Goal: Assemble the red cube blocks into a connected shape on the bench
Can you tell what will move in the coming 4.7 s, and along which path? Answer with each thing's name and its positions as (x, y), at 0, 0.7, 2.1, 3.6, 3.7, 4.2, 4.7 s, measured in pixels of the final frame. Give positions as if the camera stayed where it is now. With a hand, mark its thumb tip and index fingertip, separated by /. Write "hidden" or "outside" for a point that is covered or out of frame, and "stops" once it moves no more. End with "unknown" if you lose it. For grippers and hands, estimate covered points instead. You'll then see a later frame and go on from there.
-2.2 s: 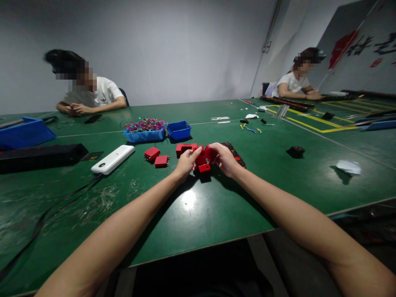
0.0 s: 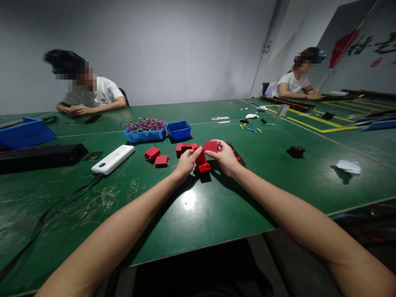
red cube block: (205, 167) (205, 167) (205, 167) (197, 165) stops
left hand: (203, 147)/(199, 156) (203, 147)/(199, 156) (204, 148)/(201, 155) (192, 142)/(200, 150) stops
right hand: (205, 152)/(212, 142) (205, 151)/(208, 146) (208, 145)/(210, 145) (203, 149)/(202, 144) (204, 148)/(205, 145) (204, 148)/(208, 148) (208, 143)/(211, 146)

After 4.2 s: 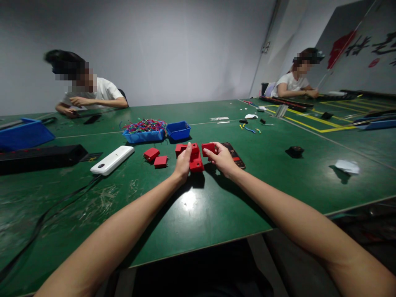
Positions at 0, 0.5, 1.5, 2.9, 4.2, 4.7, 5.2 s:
red cube block: (196, 166) (197, 166) (197, 166) (205, 168) stops
left hand: (190, 143)/(199, 151) (192, 144)/(198, 152) (193, 144)/(198, 154) (204, 154)/(197, 149) (202, 156)/(198, 149) stops
right hand: (203, 149)/(207, 149) (207, 143)/(210, 147) (211, 138)/(211, 152) (205, 151)/(211, 151) (204, 157)/(211, 157) (205, 155)/(210, 153) (204, 158)/(203, 144)

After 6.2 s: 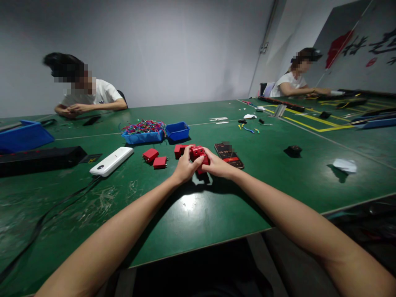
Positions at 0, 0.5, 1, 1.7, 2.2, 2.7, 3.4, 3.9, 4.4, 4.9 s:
red cube block: (204, 159) (203, 161) (202, 162) (203, 161) (203, 161) (204, 163) (207, 152) (208, 152) (207, 154) (211, 151)
red cube block: (202, 170) (202, 173) (201, 174) (201, 174) (201, 173) (197, 165) stops
red cube block: (160, 163) (160, 163) (155, 164) hidden hidden (192, 167) stops
left hand: (203, 157)/(198, 148) (188, 152)/(184, 148) (180, 158)/(171, 155) (193, 165)/(195, 153) (193, 148)/(197, 150) (194, 146)/(197, 154) stops
right hand: (198, 168)/(194, 149) (193, 169)/(194, 155) (192, 171)/(193, 157) (192, 167)/(192, 161) (191, 166)/(192, 160) (199, 174)/(198, 160) (204, 156)/(206, 143) (199, 155)/(207, 145) (205, 159)/(203, 152) (211, 154)/(211, 146)

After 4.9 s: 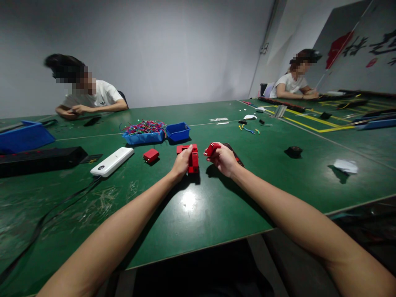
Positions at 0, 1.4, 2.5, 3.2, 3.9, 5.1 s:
red cube block: (212, 151) (207, 152) (207, 156) (206, 154) (208, 149) (201, 156)
left hand: (192, 145)/(197, 155) (192, 144)/(197, 155) (192, 145)/(196, 156) (192, 144)/(198, 153) (194, 146)/(195, 151) (200, 153)/(195, 150)
right hand: (212, 154)/(211, 146) (203, 158)/(204, 150) (207, 161)/(199, 154) (199, 156)/(200, 151) (201, 153)/(205, 144) (197, 157)/(197, 154)

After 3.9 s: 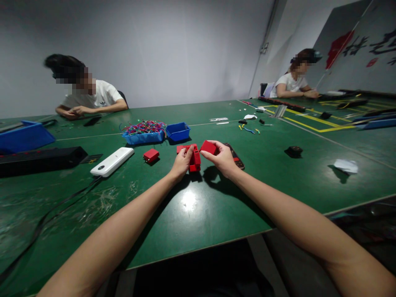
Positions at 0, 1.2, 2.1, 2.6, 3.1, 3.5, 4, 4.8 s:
red cube block: (209, 148) (201, 156) (200, 158) (200, 154) (199, 158) (199, 158) (200, 158) (196, 157)
left hand: (194, 146)/(195, 151) (200, 153)/(195, 150) (198, 151)/(195, 150) (196, 149)/(198, 150) stops
right hand: (201, 152)/(205, 144) (197, 157)/(197, 154) (195, 169)/(193, 149) (199, 163)/(196, 148) (199, 167)/(196, 151) (200, 166)/(198, 153) (198, 166)/(196, 151) (194, 174)/(194, 147)

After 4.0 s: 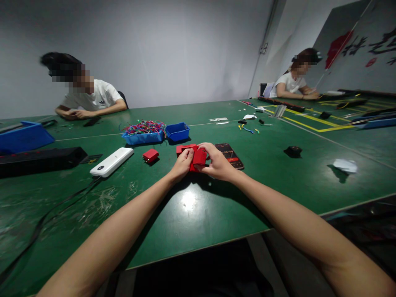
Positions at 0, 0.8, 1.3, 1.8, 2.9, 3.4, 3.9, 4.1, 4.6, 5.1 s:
left hand: (195, 148)/(198, 151) (193, 147)/(197, 149) (192, 146)/(200, 150) (197, 150)/(201, 150) (201, 153)/(203, 153) (201, 155)/(203, 153) stops
right hand: (197, 166)/(196, 151) (194, 174)/(193, 147) (196, 175)/(193, 145) (198, 173)/(195, 145) (195, 172)/(195, 143) (195, 165)/(196, 144) (196, 166)/(194, 148) stops

